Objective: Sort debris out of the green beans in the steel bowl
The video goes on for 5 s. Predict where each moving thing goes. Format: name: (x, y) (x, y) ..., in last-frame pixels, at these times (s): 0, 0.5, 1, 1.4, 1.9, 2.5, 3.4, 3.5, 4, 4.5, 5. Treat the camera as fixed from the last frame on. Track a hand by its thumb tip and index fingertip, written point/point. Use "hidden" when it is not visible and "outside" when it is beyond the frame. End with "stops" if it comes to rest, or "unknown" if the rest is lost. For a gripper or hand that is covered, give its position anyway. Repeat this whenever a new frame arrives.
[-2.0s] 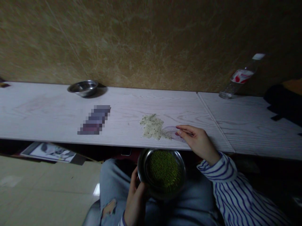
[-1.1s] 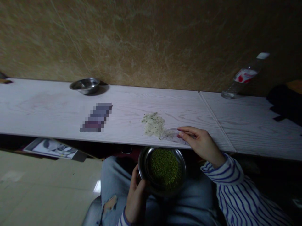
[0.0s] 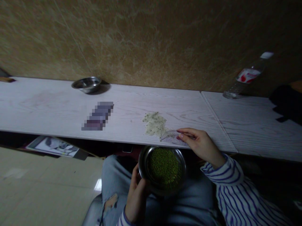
clear plastic protractor: (173, 136) (174, 135) (172, 136) (170, 137) (172, 136) (170, 138) (169, 138) (167, 140) (183, 137) (181, 133) (186, 137)
right hand: (178, 135)/(175, 132) (178, 133)/(175, 130) (177, 133)/(174, 131) (176, 135)/(173, 132) (177, 134)/(174, 131) (176, 136)/(173, 133) (174, 136)/(170, 133) (172, 137)/(168, 135) (187, 135)/(185, 133) (185, 131)/(182, 128) (191, 135)/(189, 132)

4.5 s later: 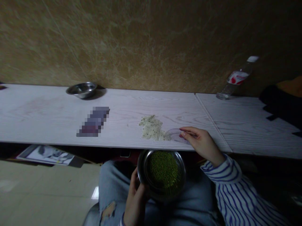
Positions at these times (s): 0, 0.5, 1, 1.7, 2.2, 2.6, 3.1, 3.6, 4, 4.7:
clear plastic protractor: (177, 135) (182, 139) (178, 144) (175, 135) (169, 138) (176, 138) (174, 135) (176, 141) (177, 138) (173, 143)
right hand: (181, 133)/(178, 130) (187, 136)/(185, 134) (184, 142)/(180, 139) (179, 134)/(175, 130) (174, 137)/(170, 134) (180, 137)/(178, 133) (178, 134)/(176, 131) (181, 139)/(179, 136) (181, 136)/(179, 134) (178, 140)/(175, 138)

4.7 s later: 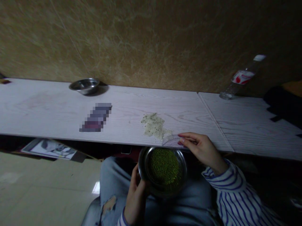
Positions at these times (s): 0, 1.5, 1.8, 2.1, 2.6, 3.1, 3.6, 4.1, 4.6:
clear plastic protractor: (175, 141) (173, 133) (173, 134) (171, 135) (170, 136) (168, 132) (175, 131) (174, 134) (175, 136)
right hand: (180, 138)/(177, 136) (178, 132)/(174, 129) (178, 133)/(175, 129) (176, 134)/(172, 131) (174, 134)/(172, 132) (171, 131)/(169, 128) (178, 130)/(175, 127) (178, 132)/(175, 129) (179, 135)/(176, 132)

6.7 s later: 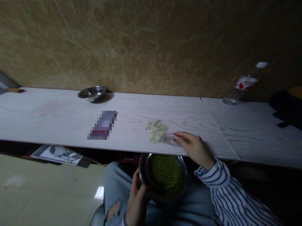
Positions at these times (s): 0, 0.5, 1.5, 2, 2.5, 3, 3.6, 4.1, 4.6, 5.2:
clear plastic protractor: (170, 139) (176, 131) (176, 143) (178, 142) (167, 145) (175, 142) (174, 147) (175, 145) (172, 147) (171, 139)
right hand: (176, 137)/(171, 134) (179, 129)/(179, 127) (182, 141)/(180, 139) (184, 141)/(181, 139) (173, 143)/(169, 140) (182, 141)/(179, 138) (182, 145)/(179, 142) (182, 144)/(180, 141) (180, 146)/(176, 143) (177, 138)/(175, 135)

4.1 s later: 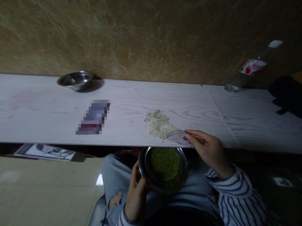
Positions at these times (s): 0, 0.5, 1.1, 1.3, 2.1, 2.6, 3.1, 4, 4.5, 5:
clear plastic protractor: (178, 137) (175, 140) (174, 131) (174, 132) (177, 137) (177, 138) (181, 139) (174, 137) (172, 139) (167, 142)
right hand: (187, 136)/(183, 132) (184, 138)/(179, 135) (181, 130)/(177, 126) (181, 131)/(177, 128) (186, 136)/(182, 132) (186, 136)/(181, 133) (189, 137)/(185, 134) (181, 135)/(178, 132) (179, 136)/(175, 133) (175, 140)/(171, 136)

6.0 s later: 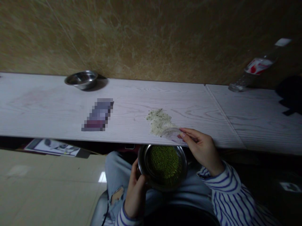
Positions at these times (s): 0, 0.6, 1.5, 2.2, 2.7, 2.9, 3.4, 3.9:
clear plastic protractor: (173, 134) (171, 137) (184, 129) (179, 132) (174, 138) (173, 134) (176, 129) (167, 124)
right hand: (181, 134)/(178, 130) (180, 137)/(176, 133) (190, 128)/(188, 124) (184, 131)/(182, 127) (181, 135)/(179, 132) (180, 134)/(177, 130) (181, 127)/(179, 124) (172, 122)/(167, 119)

